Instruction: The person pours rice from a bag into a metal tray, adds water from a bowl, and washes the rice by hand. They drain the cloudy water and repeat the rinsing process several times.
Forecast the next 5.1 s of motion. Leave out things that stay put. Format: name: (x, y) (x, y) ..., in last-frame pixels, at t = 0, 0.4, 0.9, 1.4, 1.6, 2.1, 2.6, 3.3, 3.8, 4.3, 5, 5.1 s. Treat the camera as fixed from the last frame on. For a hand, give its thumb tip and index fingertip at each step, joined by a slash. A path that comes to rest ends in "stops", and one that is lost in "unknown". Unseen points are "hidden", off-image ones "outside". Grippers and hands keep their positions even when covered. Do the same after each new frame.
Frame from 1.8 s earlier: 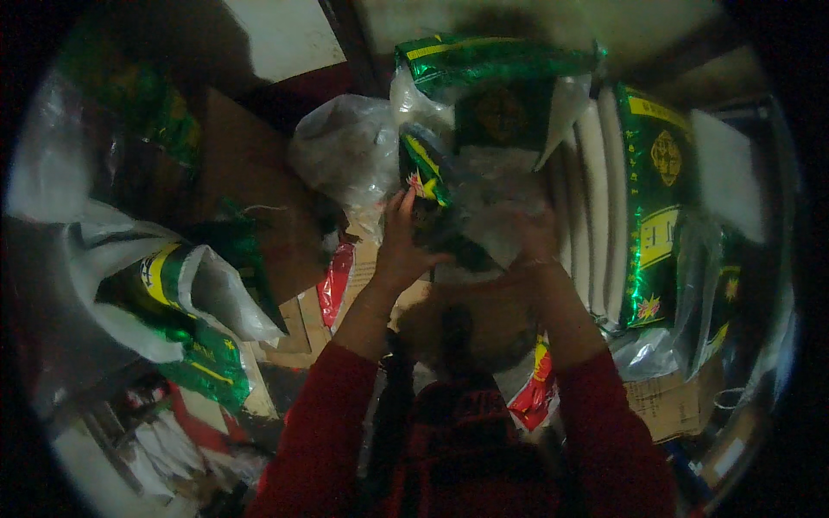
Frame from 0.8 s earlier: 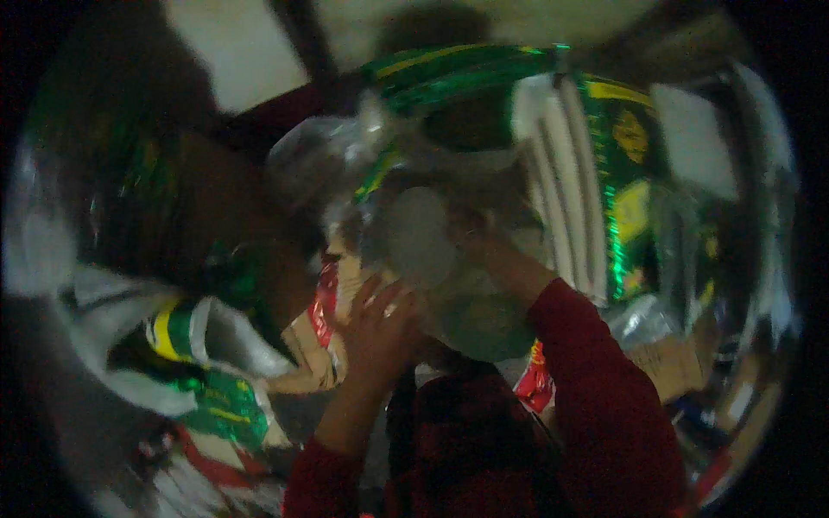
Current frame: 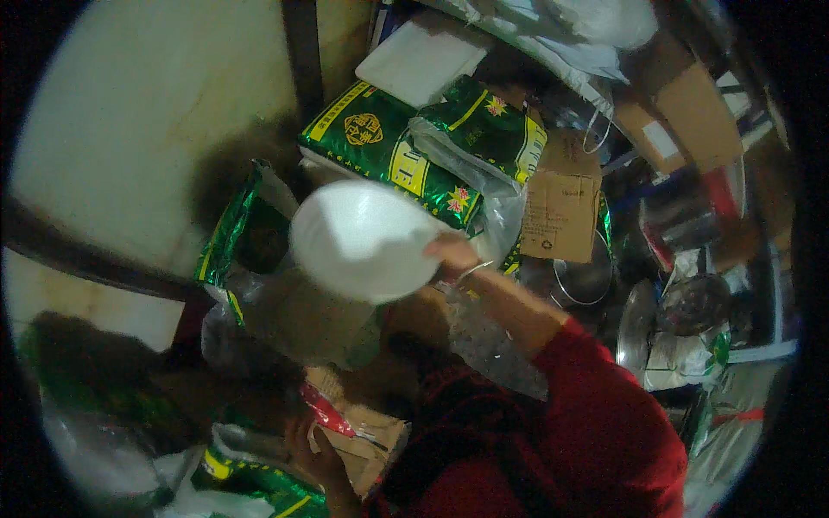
green and clear plastic rice bag: (311, 317) (311, 317) (318, 321) (294, 298) (294, 302) (306, 315) (298, 315) (312, 318) (324, 312) stops
small white bowl: (365, 241) (475, 118) (466, 131) stops
left hand: (315, 428)/(309, 420) (325, 419)/(313, 414) (334, 388)/(319, 379) (335, 324)/(319, 318) (321, 324)/(315, 314) (324, 318)/(288, 322) (314, 315)/(311, 310) (315, 318)/(311, 319) (325, 321)/(307, 316) (317, 327)/(300, 318) (321, 319)/(300, 312) (324, 321)/(302, 312)
right hand: (422, 248)/(418, 250) (484, 147)/(482, 147) (472, 174)/(479, 169) (330, 309)/(308, 269) (311, 306)/(302, 273) (329, 299)/(321, 299) (303, 308)/(287, 299) (315, 301)/(304, 288) (318, 306)/(314, 303) (320, 297)/(304, 295) stops

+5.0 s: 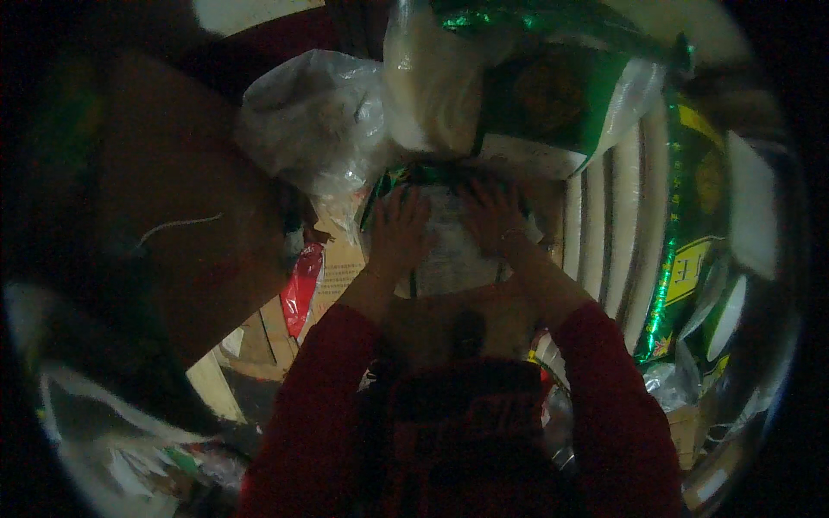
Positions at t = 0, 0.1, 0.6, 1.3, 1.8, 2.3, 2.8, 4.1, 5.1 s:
green and clear plastic rice bag: (448, 231) (449, 233) (444, 234) (446, 253) (446, 253) (446, 253) hidden hidden hidden
left hand: (434, 237)/(427, 199) (436, 246)/(430, 205) (431, 227)/(422, 190) (443, 497)/(435, 475) outside outside outside (64, 428)/(66, 431) (77, 436)/(80, 442)
right hand: (466, 217)/(461, 186) (466, 226)/(463, 191) (454, 220)/(449, 188) (545, 342)/(545, 332) (499, 458)/(502, 448) (317, 445)/(319, 432) (109, 448)/(106, 440) unknown

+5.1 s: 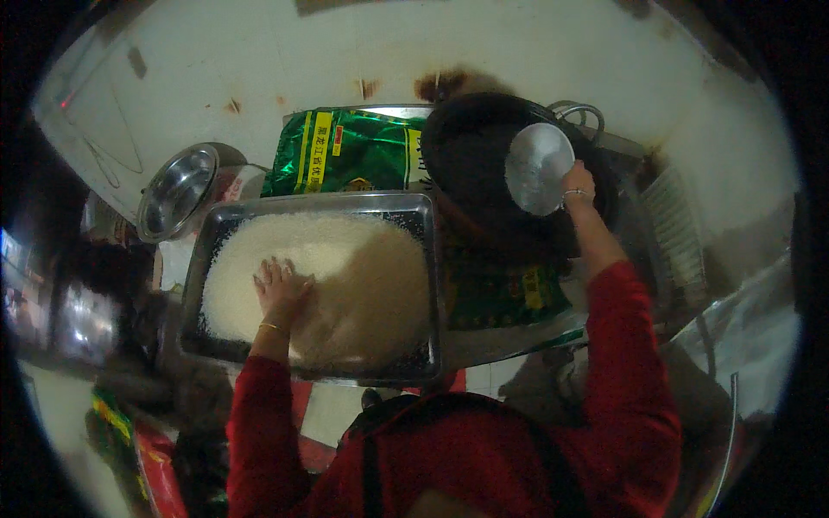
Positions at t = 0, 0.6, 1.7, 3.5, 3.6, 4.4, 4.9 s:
white bowl with green outside: (539, 168) (540, 164) (247, 296) (337, 213) (337, 210) (541, 145) (523, 179)
left hand: (309, 284)/(286, 262) (333, 293)/(308, 268) (287, 280)/(271, 256) (384, 284)/(364, 249) (386, 284)/(367, 250) (394, 302)/(382, 268) (408, 303)/(389, 276)
right hand: (564, 174)/(577, 166) (563, 183)/(561, 184) (399, 252)/(403, 250) (467, 159)/(473, 151) (465, 155)/(471, 145) (572, 132)/(572, 117) (550, 175)/(556, 178)

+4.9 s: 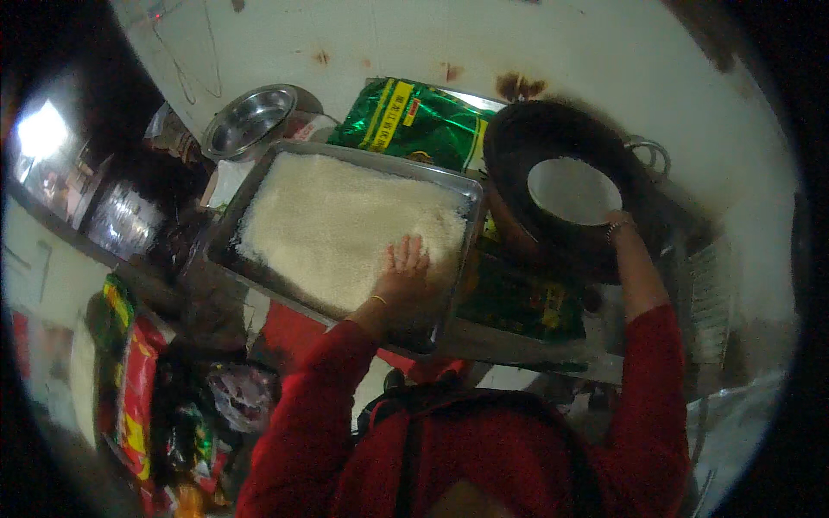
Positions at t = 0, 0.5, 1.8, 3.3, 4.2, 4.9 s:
white bowl with green outside: (574, 192) (573, 158) (357, 204) (337, 174) (551, 109) (583, 201)
left hand: (433, 281)/(423, 249) (410, 259)/(400, 227) (312, 234)/(301, 220) (295, 222)/(288, 211) (379, 235)/(359, 203) (380, 238)/(363, 216)
right hand: (606, 204)/(611, 209) (601, 207)/(611, 202) (399, 191)/(400, 183) (370, 152)/(371, 139) (612, 121)/(615, 90) (614, 218)/(614, 218)

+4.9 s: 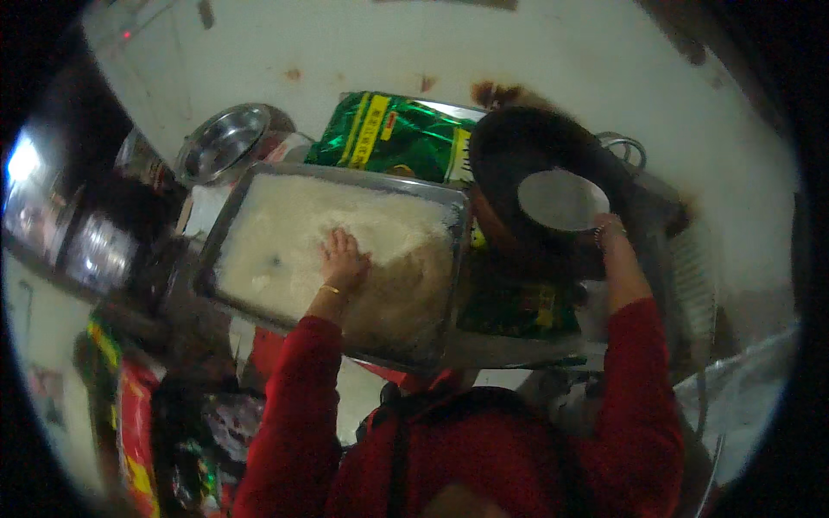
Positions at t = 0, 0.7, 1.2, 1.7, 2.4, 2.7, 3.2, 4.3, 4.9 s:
white bowl with green outside: (563, 201) (539, 146) (425, 224) (432, 220) (412, 178) (548, 130) (491, 215) (491, 215) (546, 194)
left hand: (367, 256)/(347, 235) (370, 259)/(352, 235) (374, 271)/(354, 243) (376, 275)/(359, 248) (376, 264)/(360, 242) (362, 263)/(347, 241) (335, 266)/(327, 255) (344, 281)/(338, 266) (360, 286)/(334, 258)
right hand: (594, 214)/(594, 214) (587, 173)/(588, 173) (470, 223)/(469, 224) (461, 201)/(463, 192) (437, 154)/(433, 129) (595, 149)/(603, 137) (633, 196)/(633, 196) (625, 219)/(637, 211) (573, 216)/(583, 214)

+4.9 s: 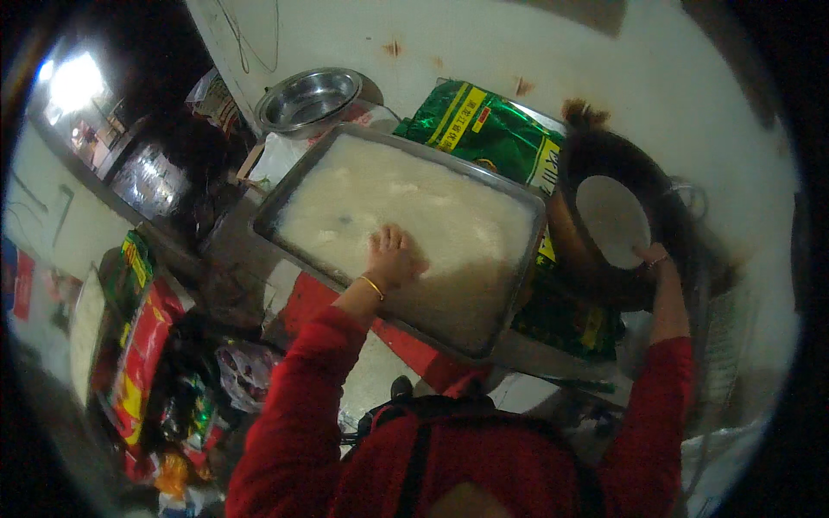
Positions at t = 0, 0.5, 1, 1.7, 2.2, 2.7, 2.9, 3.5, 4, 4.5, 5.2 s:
white bowl with green outside: (613, 221) (609, 200) stops
left hand: (423, 264)/(404, 231) (422, 263)/(406, 229) (427, 260)/(423, 232) (422, 224)/(427, 193) (387, 206)/(379, 178) (373, 206)/(366, 178) (364, 212)/(360, 186) (348, 233)/(333, 198) (351, 252)/(343, 210) (384, 279)/(390, 234) (402, 229)/(401, 190)
right hand: (633, 249)/(642, 250) (639, 227)/(651, 210) (474, 254)/(485, 225) (456, 228)/(458, 206) (432, 233)/(435, 207) (434, 248)/(440, 213) (436, 241)/(442, 214) (435, 250)/(439, 209) (433, 243)/(435, 216) (427, 274)/(432, 243) (450, 241)/(464, 216)

